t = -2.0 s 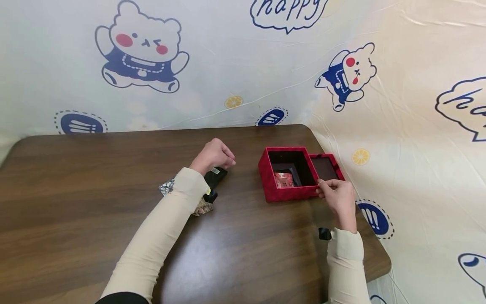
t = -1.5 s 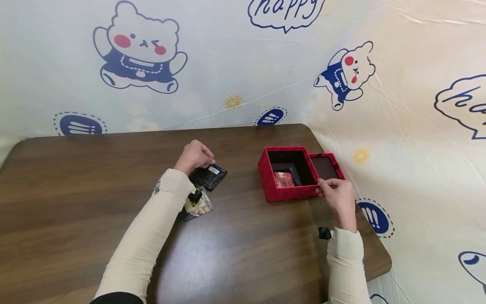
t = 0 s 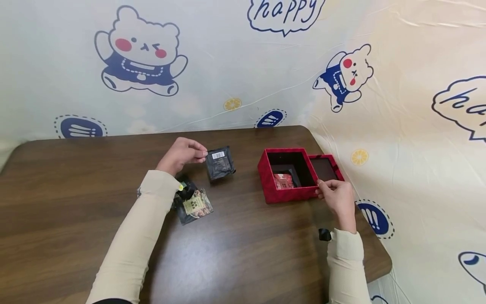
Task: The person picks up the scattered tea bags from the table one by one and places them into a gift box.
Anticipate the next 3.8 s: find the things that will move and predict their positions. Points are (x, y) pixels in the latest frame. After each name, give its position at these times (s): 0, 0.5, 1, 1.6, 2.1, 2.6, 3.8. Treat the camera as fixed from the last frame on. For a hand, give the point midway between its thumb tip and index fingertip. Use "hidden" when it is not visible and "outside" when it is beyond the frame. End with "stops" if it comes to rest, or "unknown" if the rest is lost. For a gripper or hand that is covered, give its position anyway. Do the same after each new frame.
black tea bag with white label: (220, 164) (240, 151) (261, 153) (281, 162) (283, 169) (277, 173) (283, 177)
left hand: (199, 153) (216, 144) (240, 146) (262, 155) (267, 162) (267, 161) (233, 166)

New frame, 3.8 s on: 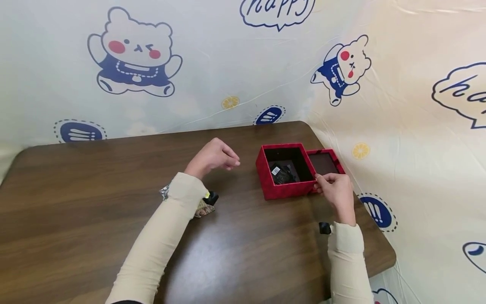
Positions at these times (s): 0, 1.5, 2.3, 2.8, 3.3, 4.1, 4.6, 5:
tea bag with yellow label: (204, 208) (195, 205) (213, 195) (230, 175) (249, 160) (274, 159) (282, 162) (276, 167)
left hand: (231, 164) (196, 188) (200, 177) (211, 162) (227, 151) (251, 152) (262, 155) (266, 159)

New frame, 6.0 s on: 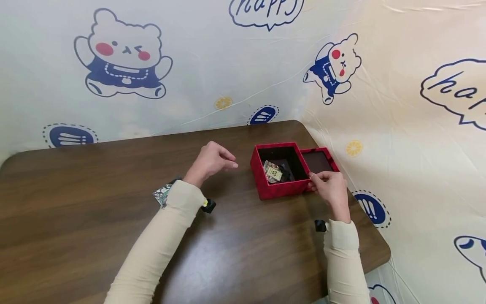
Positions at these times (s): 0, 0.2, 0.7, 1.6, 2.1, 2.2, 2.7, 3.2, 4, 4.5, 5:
tea bag with teal label: (164, 194) (164, 194) (164, 194) (172, 195) (185, 190) (188, 190) (202, 176) (219, 164) (243, 157) (259, 156) (272, 160)
left hand: (229, 164) (215, 166) (187, 171) (172, 178) (170, 176) (172, 174) (182, 162) (196, 153) (220, 148) (235, 146) (250, 148)

